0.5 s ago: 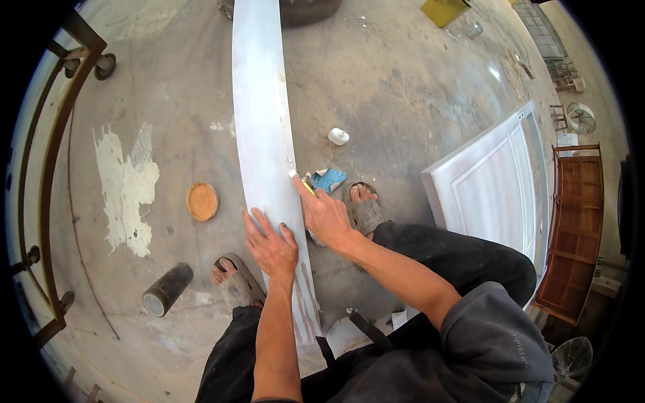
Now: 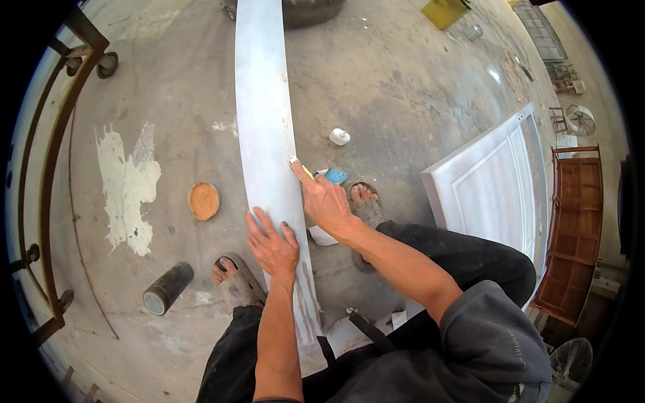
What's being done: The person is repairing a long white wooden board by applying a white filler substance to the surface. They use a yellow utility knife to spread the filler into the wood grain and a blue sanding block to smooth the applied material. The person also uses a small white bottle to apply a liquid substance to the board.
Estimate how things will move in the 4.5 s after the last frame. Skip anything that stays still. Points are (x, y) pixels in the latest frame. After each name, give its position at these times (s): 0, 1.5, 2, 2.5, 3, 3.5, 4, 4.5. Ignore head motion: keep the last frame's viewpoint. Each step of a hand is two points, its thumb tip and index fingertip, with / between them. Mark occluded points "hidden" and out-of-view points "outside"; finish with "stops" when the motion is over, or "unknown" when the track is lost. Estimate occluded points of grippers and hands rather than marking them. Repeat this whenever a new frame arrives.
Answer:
yellow utility knife: (305, 171) (303, 175) (302, 149) (302, 163) (301, 135) (299, 154) (299, 122) (297, 133)
right hand: (309, 188)/(299, 165) (305, 185)/(295, 163) (304, 167)/(294, 143) (302, 175)/(295, 153) (299, 151)/(291, 128) (299, 164)/(291, 142) (296, 139)/(291, 118) (298, 145)/(289, 122)

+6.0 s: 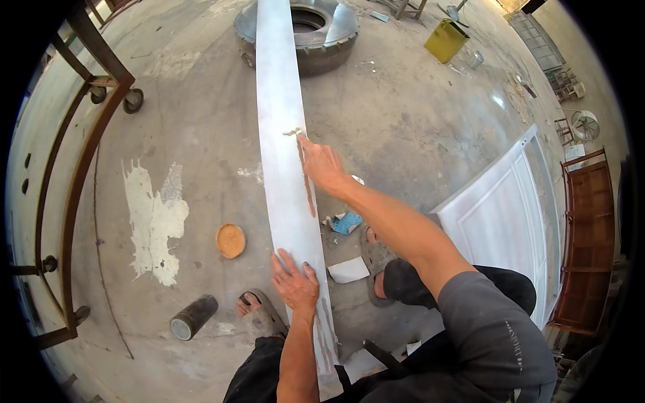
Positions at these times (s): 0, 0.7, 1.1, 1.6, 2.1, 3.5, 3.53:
yellow utility knife: (306, 140) (302, 127) (308, 143) (306, 147) (307, 138) (310, 154) (310, 153)
right hand: (309, 158)/(302, 139) (306, 142)/(300, 124) (313, 154)/(306, 138) (312, 161)/(303, 143) (311, 153)/(304, 136) (318, 168)/(309, 152) (318, 167)/(308, 150)

